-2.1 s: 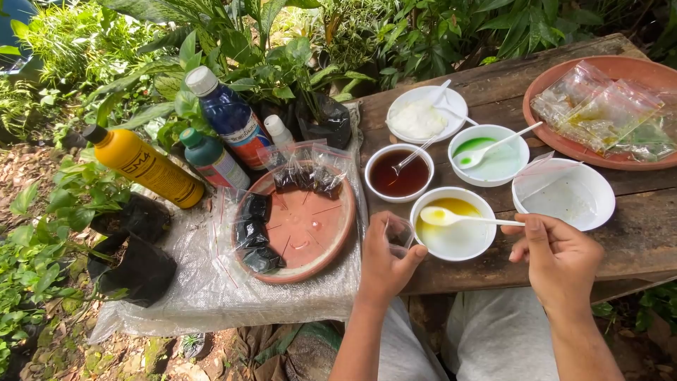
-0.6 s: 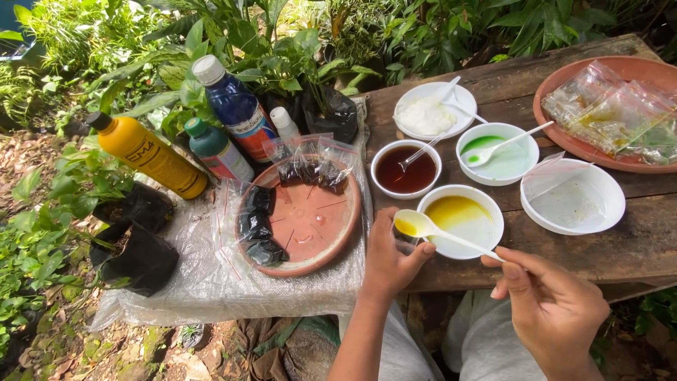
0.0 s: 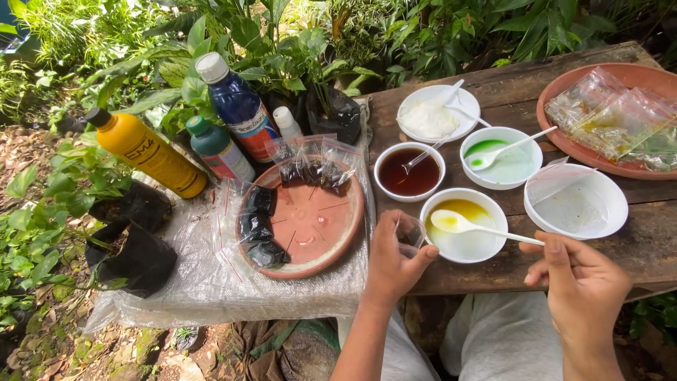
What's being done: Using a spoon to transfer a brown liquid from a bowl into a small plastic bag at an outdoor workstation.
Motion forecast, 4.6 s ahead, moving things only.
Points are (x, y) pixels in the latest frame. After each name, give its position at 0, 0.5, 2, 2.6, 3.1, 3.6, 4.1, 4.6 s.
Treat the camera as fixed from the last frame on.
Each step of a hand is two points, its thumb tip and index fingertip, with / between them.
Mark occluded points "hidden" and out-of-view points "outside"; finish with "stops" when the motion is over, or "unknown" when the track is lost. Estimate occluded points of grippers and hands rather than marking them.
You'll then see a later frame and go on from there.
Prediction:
white bowl of yellow liquid: (463, 225) (463, 225) (463, 225) (465, 227) (469, 230) (476, 232) (492, 213) (467, 203)
white plastic spoon with yellow stain: (476, 228) (479, 220) (490, 228) (478, 227) (480, 225) (483, 223) (504, 204) (484, 187)
left hand: (436, 248)/(410, 229) (436, 248)/(414, 227) (431, 244)/(411, 223) (434, 242)/(409, 221) (434, 238)/(411, 219) (426, 229)/(407, 215) (430, 235)/(410, 219) (450, 250)/(425, 228)
right hand: (549, 233)/(538, 234) (534, 222)/(528, 221) (548, 234)/(540, 232) (505, 233)/(505, 231) (501, 227)/(508, 229) (510, 220)/(516, 214) (532, 199)/(537, 190) (507, 179)/(515, 163)

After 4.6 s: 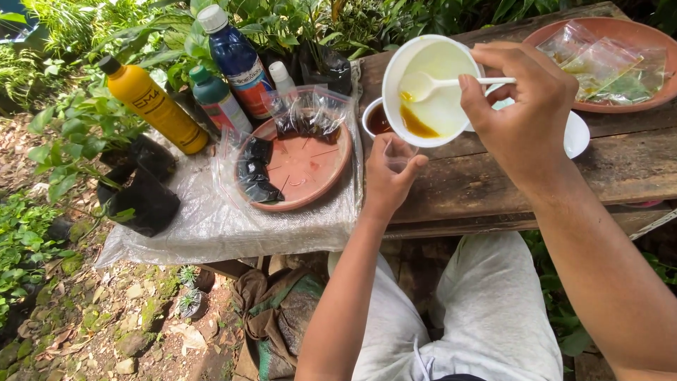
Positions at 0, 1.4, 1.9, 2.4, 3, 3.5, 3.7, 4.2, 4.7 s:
white bowl of yellow liquid: (432, 91) (384, 76) (458, 54) (442, 156) stops
white plastic spoon with yellow stain: (449, 84) hidden (487, 28) (453, 152) stops
small clear zip bag: (398, 157) (388, 140) (379, 151) (331, 145) (374, 174) (399, 191) (403, 196) (407, 204) (408, 207)
left hand: (425, 158)/(405, 149) (409, 145)/(400, 110) (356, 129)/(382, 128) (307, 136)/(340, 127) (373, 183)/(371, 170) (375, 186)/(389, 190) (382, 185)/(390, 194) (409, 203)/(407, 203) (402, 202)/(411, 208)
right hand: (466, 71)/(472, 53) (407, 96)/(408, 78) (519, 21)/(541, 10) (473, 146)/(493, 126) (410, 229)/(411, 177) (417, 197)/(414, 194) (423, 195)/(419, 199) (423, 201)/(422, 206) (420, 204)/(418, 210)

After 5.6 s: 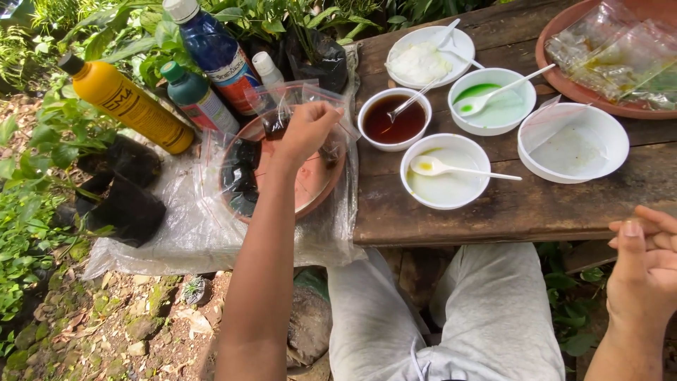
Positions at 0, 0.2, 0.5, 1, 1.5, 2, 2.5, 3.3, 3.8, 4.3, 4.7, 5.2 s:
white bowl of yellow liquid: (445, 171) (445, 171) (445, 171) (445, 171) (443, 169) (453, 171) (526, 158) (635, 139) (668, 134) outside outside (608, 91)
white plastic spoon with yellow stain: (457, 169) (457, 169) (457, 169) (457, 169) (457, 169) (455, 167) (540, 154) (647, 134) outside outside outside (616, 88)
white bowl of brown liquid: (395, 119) (395, 119) (395, 119) (401, 119) (404, 124) (403, 123) (400, 127) (436, 166) (458, 180) (454, 184) stops
clear plastic spoon: (405, 105) (405, 105) (405, 105) (405, 105) (425, 91) (426, 91) (429, 92) (465, 135) (502, 148) (463, 159) stops
white bowl of green liquid: (492, 101) (492, 101) (492, 101) (492, 101) (492, 101) (492, 101) (492, 101) (492, 101) (492, 101) (506, 103) (482, 113) (449, 109)
white plastic spoon with green stain: (498, 91) (498, 91) (498, 91) (498, 91) (498, 91) (498, 91) (498, 91) (498, 91) (498, 91) (527, 83) (520, 84) hidden
white bowl holding empty zip bags: (572, 143) (572, 143) (572, 142) (600, 150) (638, 161) stops
left hand: (340, 111)/(331, 125) (350, 108)/(340, 108) (352, 116)/(329, 95) (403, 121)/(383, 87) (440, 117)/(403, 93) (443, 127)/(400, 81) (434, 129)/(400, 76) (471, 177)/(445, 106) (505, 201)/(479, 128) (539, 116)/(494, 66) (522, 125)/(497, 70) (493, 109)/(450, 58)
right hand: (627, 218)/(639, 209) (598, 210)/(626, 186) (581, 186)/(584, 170) unknown

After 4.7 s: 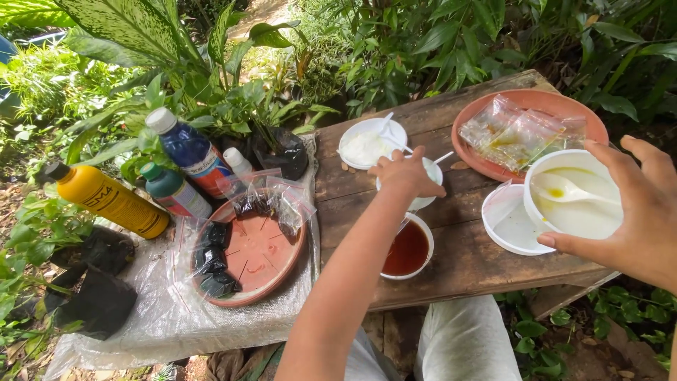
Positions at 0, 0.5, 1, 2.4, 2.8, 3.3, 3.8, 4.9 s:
white bowl of yellow liquid: (574, 198) (484, 172) (439, 163) (423, 176) stops
white plastic spoon with yellow stain: (582, 195) (486, 171) (439, 162) (430, 170) stops
small clear zip bag: hidden hidden hidden (505, 204) (505, 202) (505, 203) (506, 203) (528, 194)
white bowl of green liquid: (415, 184) (385, 184) (353, 197) stops
white plastic spoon with green stain: (440, 160) hidden hidden (356, 178) stops
left hand: (444, 193)/(421, 150) (416, 184)/(381, 145) (384, 202)/(350, 156) (418, 280)/(368, 225) (412, 279)/(367, 226) (412, 281)/(367, 226) (405, 276)/(362, 228) (400, 270)/(358, 227)
right hand: (547, 241)/(589, 146) (471, 217)/(474, 133) (445, 201)/(428, 132) (525, 207)/(517, 205) (536, 203)/(525, 203) (541, 220)/(548, 224) (530, 226)/(516, 220) (539, 188)/(550, 202)

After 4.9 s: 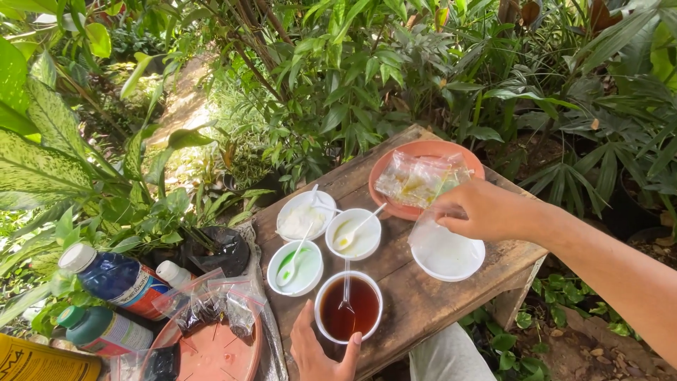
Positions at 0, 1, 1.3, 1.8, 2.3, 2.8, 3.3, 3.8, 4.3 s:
small clear zip bag: (434, 231) (360, 326) (346, 329) (344, 351) (353, 365) (346, 360) (299, 343) (308, 342) (313, 335)
clear plastic spoon: (347, 289) (347, 289) (347, 289) (347, 289) (347, 289) (347, 289) (350, 285) (357, 293) (374, 305)
left hand: (358, 334)/(309, 304) (343, 353)/(355, 365) (334, 356)/(302, 340) (376, 361)/(338, 340) (396, 375)/(336, 345) (374, 360)/(331, 349) (332, 348)/(292, 332) (336, 344)/(306, 321) (339, 341)/(307, 327)
right hand: (439, 223)/(451, 232) (359, 310)/(367, 322) (357, 320)/(357, 330) (344, 357)/(355, 361) (354, 354)/(355, 364) (353, 346)/(351, 351) (363, 274)/(349, 260) (360, 272)/(352, 265) (388, 273)/(389, 267)

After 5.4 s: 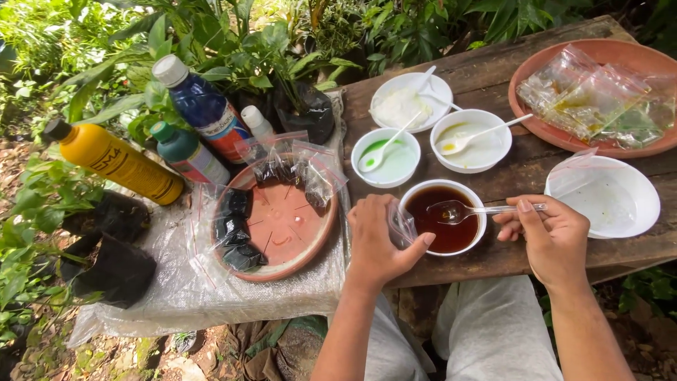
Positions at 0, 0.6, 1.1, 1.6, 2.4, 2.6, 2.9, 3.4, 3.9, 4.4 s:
clear plastic spoon: (476, 211) (479, 209) (455, 218) (410, 238) (405, 238) (433, 229) (474, 214) (467, 205) stops
left hand: (431, 234)/(396, 212) (434, 237)/(397, 212) (441, 248)/(397, 217) (425, 237)/(398, 217) (418, 235)/(397, 217) (431, 243)/(393, 217) (427, 242)/(392, 214) stops
right hand: (519, 201)/(508, 201) (529, 200)/(517, 202) (503, 201)/(490, 202) (411, 229)/(403, 230) (410, 246)/(404, 236) (473, 236)/(471, 225) (529, 202)/(517, 204) (511, 203)/(503, 204) (507, 202)/(501, 203) (513, 203)/(505, 205)

